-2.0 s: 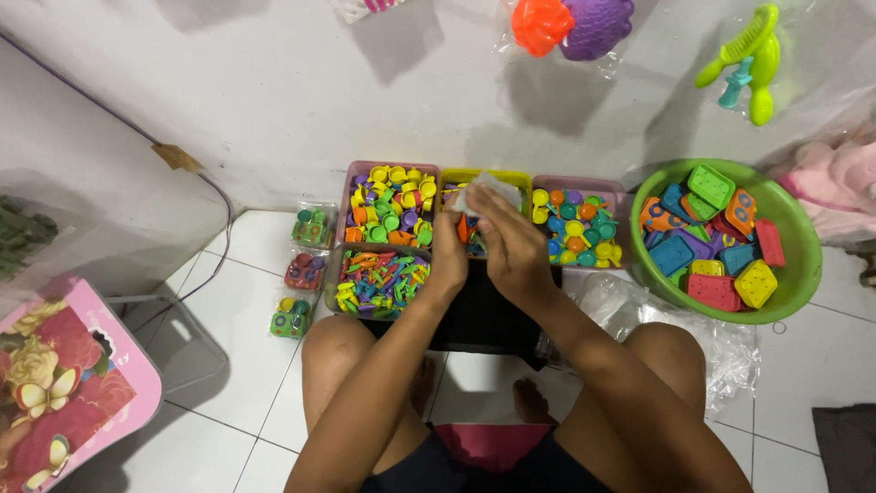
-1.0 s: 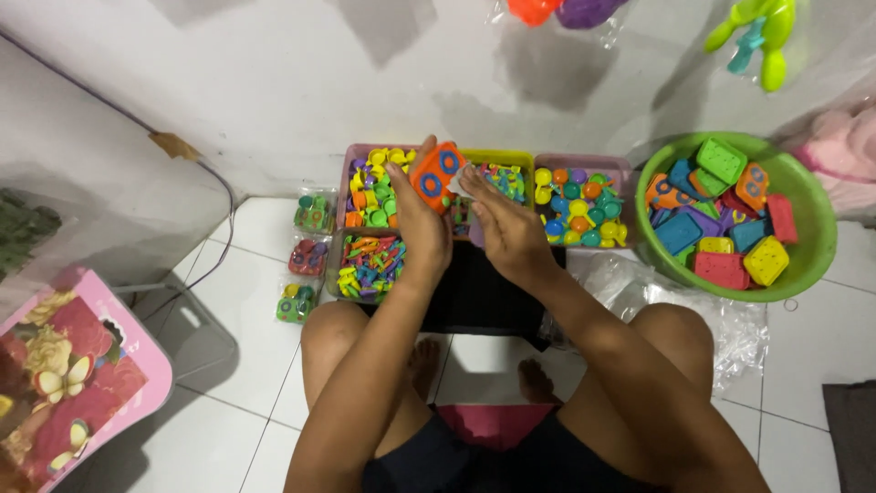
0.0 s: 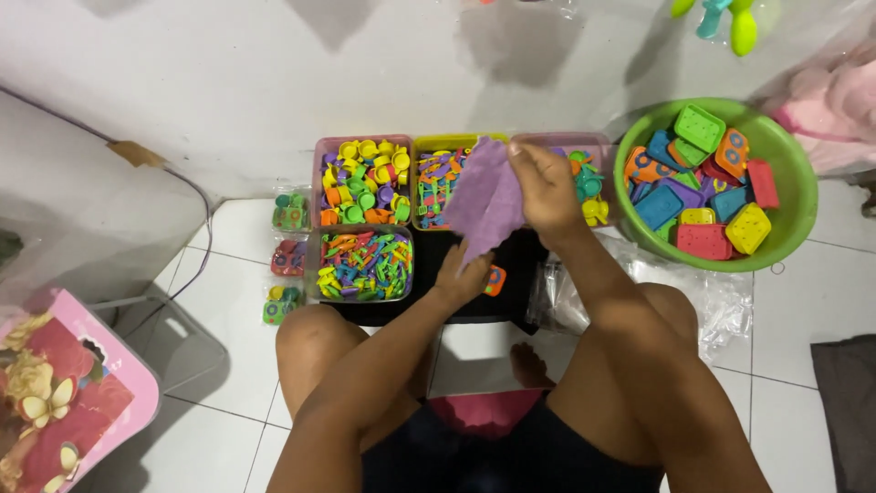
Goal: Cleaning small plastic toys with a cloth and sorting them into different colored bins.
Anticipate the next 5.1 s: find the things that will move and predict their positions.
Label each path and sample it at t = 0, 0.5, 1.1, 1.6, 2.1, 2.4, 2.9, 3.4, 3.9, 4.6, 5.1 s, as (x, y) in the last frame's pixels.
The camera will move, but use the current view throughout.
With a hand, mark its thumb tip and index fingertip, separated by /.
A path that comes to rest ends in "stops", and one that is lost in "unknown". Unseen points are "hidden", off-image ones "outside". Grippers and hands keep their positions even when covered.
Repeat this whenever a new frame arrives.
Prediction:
orange toy stove: (490, 279) (469, 277) stops
purple and white cloth: (483, 200) (459, 181) (371, 160) (348, 164) (359, 166) (419, 176) (443, 179) (451, 197) (431, 175) (460, 197) (446, 190)
teal toy frying pan: hidden hidden hidden hidden hidden (515, 151) (497, 173) (477, 200) (461, 176) (465, 173) (468, 171)
left hand: (489, 264)/(486, 261) (480, 227)/(466, 224) (419, 207)/(408, 201) (409, 208)/(400, 199) (417, 206)/(411, 194) (466, 207)/(459, 192) (476, 194)/(469, 177) (470, 192)/(466, 170) (442, 170)/(437, 160) (474, 201)/(476, 185) (461, 185)/(455, 155)
right hand: (517, 151)/(505, 180) (532, 130)/(516, 145) (534, 200)/(535, 199) (557, 208)/(570, 201) (567, 195)/(572, 196) (529, 156)/(528, 151) (478, 183)/(480, 180) (482, 162)/(478, 153) (481, 185)/(478, 175) (500, 168)/(488, 158) (483, 171)/(476, 166)

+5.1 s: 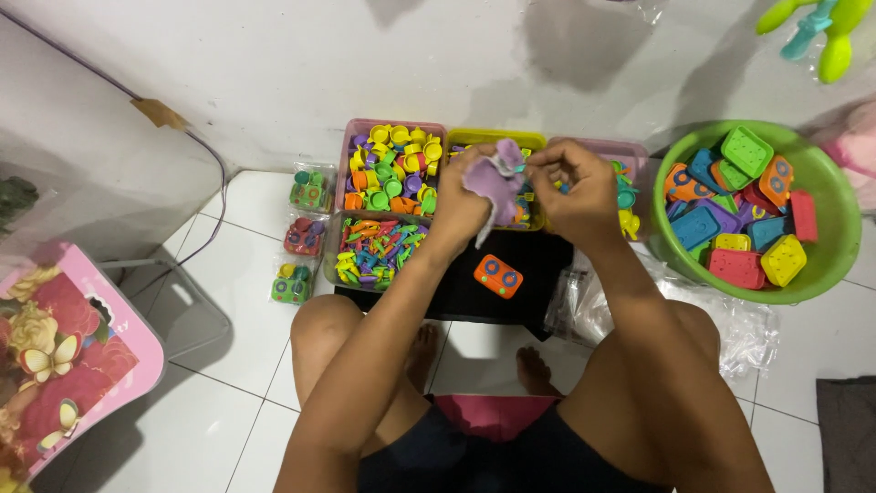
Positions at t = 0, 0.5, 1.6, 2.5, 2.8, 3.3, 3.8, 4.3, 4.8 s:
purple and white cloth: (494, 186) (506, 194) (509, 194) (512, 206) (493, 176) (518, 209) (488, 176) (494, 157) (478, 162)
teal toy frying pan: (520, 170) (527, 182) (536, 176) (515, 170) (509, 168) (535, 195) (519, 171) (504, 149) (502, 155)
left hand: (510, 183)/(509, 151) (511, 200)/(527, 167) (511, 195)/(517, 157) (527, 205)/(528, 177) (500, 175)/(498, 144) (530, 210)/(535, 185) (516, 181)/(497, 146) (495, 163)/(496, 152) (496, 161)/(487, 142)
right hand: (535, 171)/(529, 166) (548, 167)/(540, 163) (545, 167)/(539, 163) (542, 165)/(538, 160) (526, 178)/(521, 162) (547, 157)/(545, 145) (518, 198)/(511, 189) (502, 194)/(495, 188) (502, 196)/(495, 190)

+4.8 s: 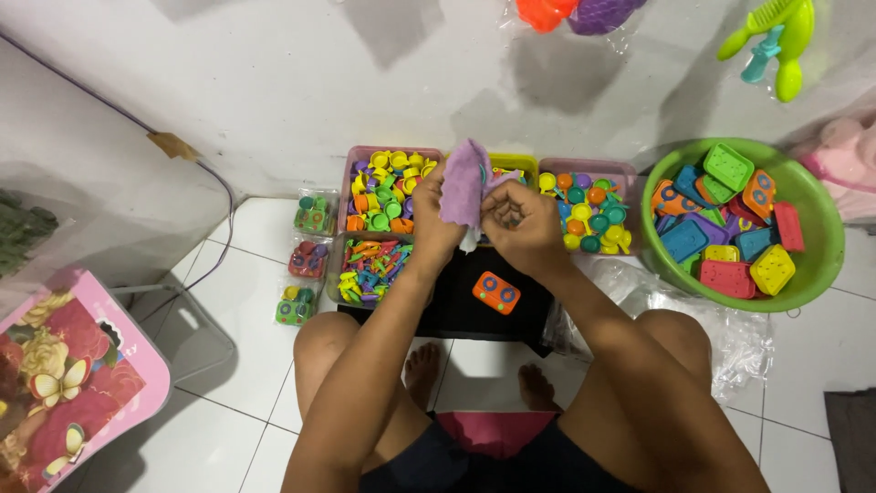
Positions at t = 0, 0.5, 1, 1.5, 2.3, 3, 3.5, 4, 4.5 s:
purple and white cloth: (465, 185) (468, 194) (480, 203) (495, 211) (380, 153) (383, 147) (405, 153) (455, 182) (485, 203)
teal toy frying pan: (486, 178) (475, 168) (496, 161) (543, 158) (526, 289) stops
blue toy utensil set: hidden hidden hidden hidden hidden hidden (507, 150) (497, 161) (518, 209)
left hand: (482, 183)/(474, 166) (473, 187)/(477, 181) (479, 197)/(485, 180) (499, 202)/(490, 223) (447, 178)/(442, 193) (435, 171)/(434, 181) (450, 168)/(450, 177) (484, 181)/(483, 187) (500, 197)/(498, 199)
right hand: (490, 216)/(482, 211) (501, 201)/(494, 193) (511, 173)/(509, 170) (564, 154)/(559, 151) (515, 221)/(515, 221) (500, 195)/(510, 198) (520, 157)/(517, 157) (521, 183)/(514, 172) (510, 185)/(513, 176)

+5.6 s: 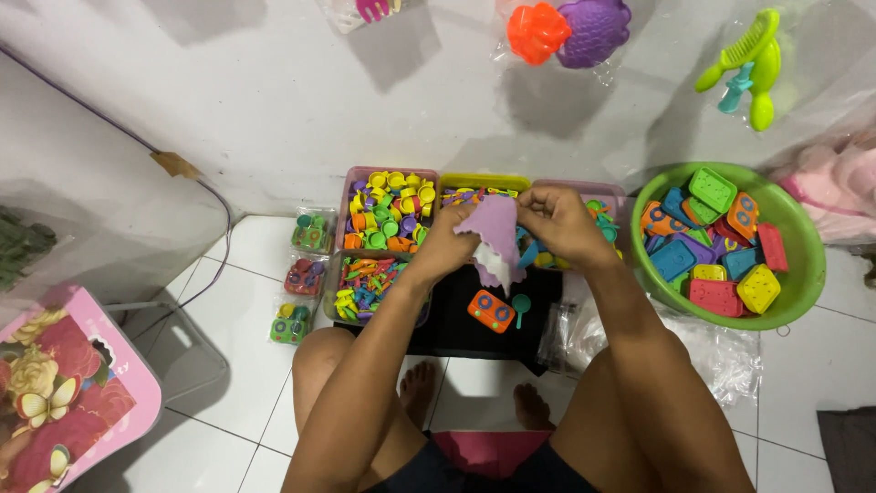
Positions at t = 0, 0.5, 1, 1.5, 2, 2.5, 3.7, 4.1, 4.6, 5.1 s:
purple and white cloth: (493, 234) (491, 230) (487, 224) (478, 215) (456, 200) (486, 211) stops
blue toy utensil set: (527, 246) (525, 240) (520, 231) (504, 198) (531, 174) (500, 186) (501, 184) (510, 187) (512, 190) (505, 189)
left hand: (478, 238)/(496, 231) (499, 225)/(500, 215) (494, 214)/(496, 208) (489, 209)/(490, 198) (485, 206)/(486, 200) (483, 197)/(477, 191) (483, 199)/(474, 189) (488, 196)/(480, 187) (481, 191)/(473, 184) (483, 199)/(479, 192)
right hand: (510, 211)/(513, 217) (518, 206)/(517, 209) (519, 197)/(514, 199) (517, 193)/(523, 187) (563, 163)/(575, 160) (500, 197)/(507, 189) (506, 196)/(516, 190) (511, 193)/(523, 188) (520, 187)/(530, 183) (509, 194)/(523, 185)

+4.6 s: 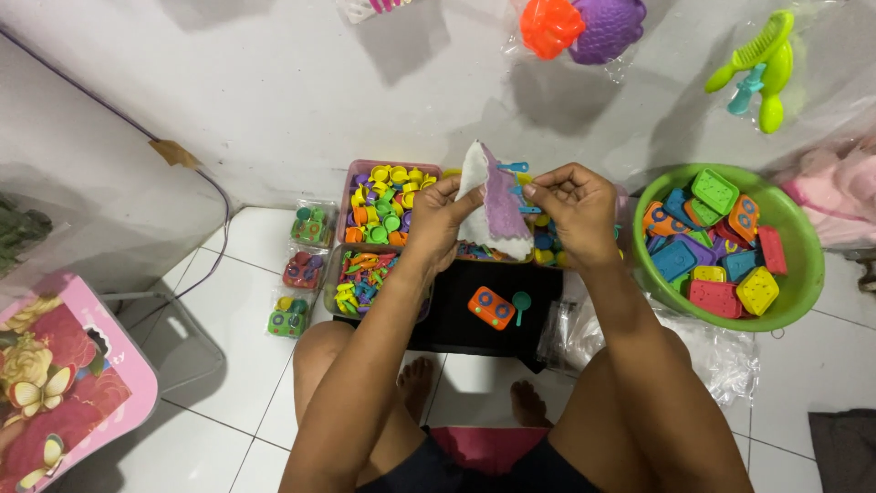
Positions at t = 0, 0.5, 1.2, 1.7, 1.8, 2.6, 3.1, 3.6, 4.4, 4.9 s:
blue toy utensil set: (519, 189) (511, 188) (516, 188) (513, 179) (516, 178) (512, 177) (513, 180) (517, 180) (489, 182) (494, 185)
left hand: (488, 189)/(480, 182) (490, 197)/(485, 190) (490, 193)/(479, 184) (489, 191)/(481, 187) (487, 188)/(483, 188) (496, 200)/(470, 182) (505, 206)/(504, 196) (504, 208)/(492, 194) (488, 184)/(466, 187) (474, 196)/(492, 184)
right hand: (527, 185)/(537, 182) (516, 192)/(530, 184) (523, 188)/(535, 183) (518, 191)/(530, 186) (527, 189)/(537, 184) (517, 195)/(517, 184) (525, 196)/(533, 175) (521, 202)/(524, 177) (499, 204)/(495, 197) (522, 192)/(513, 196)

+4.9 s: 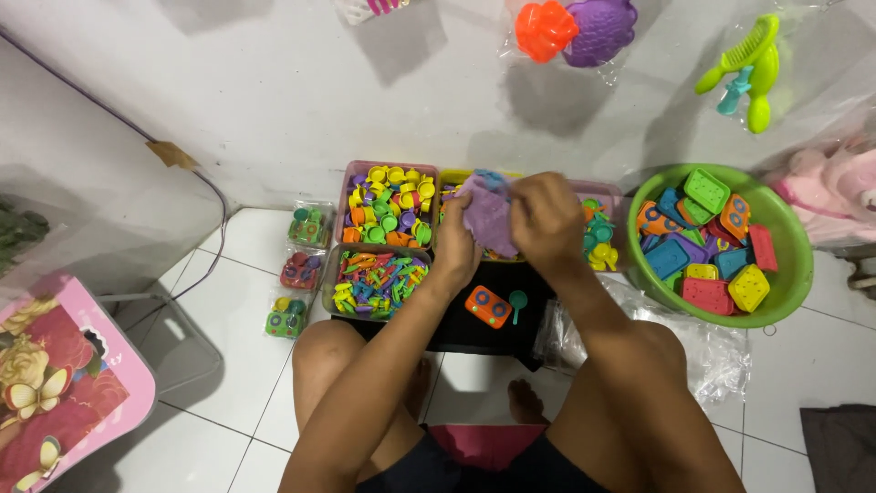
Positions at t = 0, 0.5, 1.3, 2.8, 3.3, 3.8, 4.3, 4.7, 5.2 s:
purple and white cloth: (489, 216) (483, 215) (476, 199) (490, 200) (481, 205) (503, 226) (500, 221) (501, 225) (502, 231)
blue toy utensil set: (491, 183) (483, 190) (483, 186) (496, 203) (531, 181) (527, 186) stops
left hand: (471, 195)/(489, 183) (465, 185)/(473, 182) (462, 179)/(472, 170) (472, 179)/(485, 180) (451, 172)/(468, 176) (467, 215)/(486, 203) (465, 212)/(489, 194) (475, 195)/(493, 200) (495, 225)/(502, 198)
right hand: (518, 191)/(509, 194) (502, 193)/(505, 184) (505, 201)/(508, 185) (512, 185)/(512, 188) (553, 166)/(552, 170) (541, 171)/(541, 177) (525, 190)/(538, 164) stops

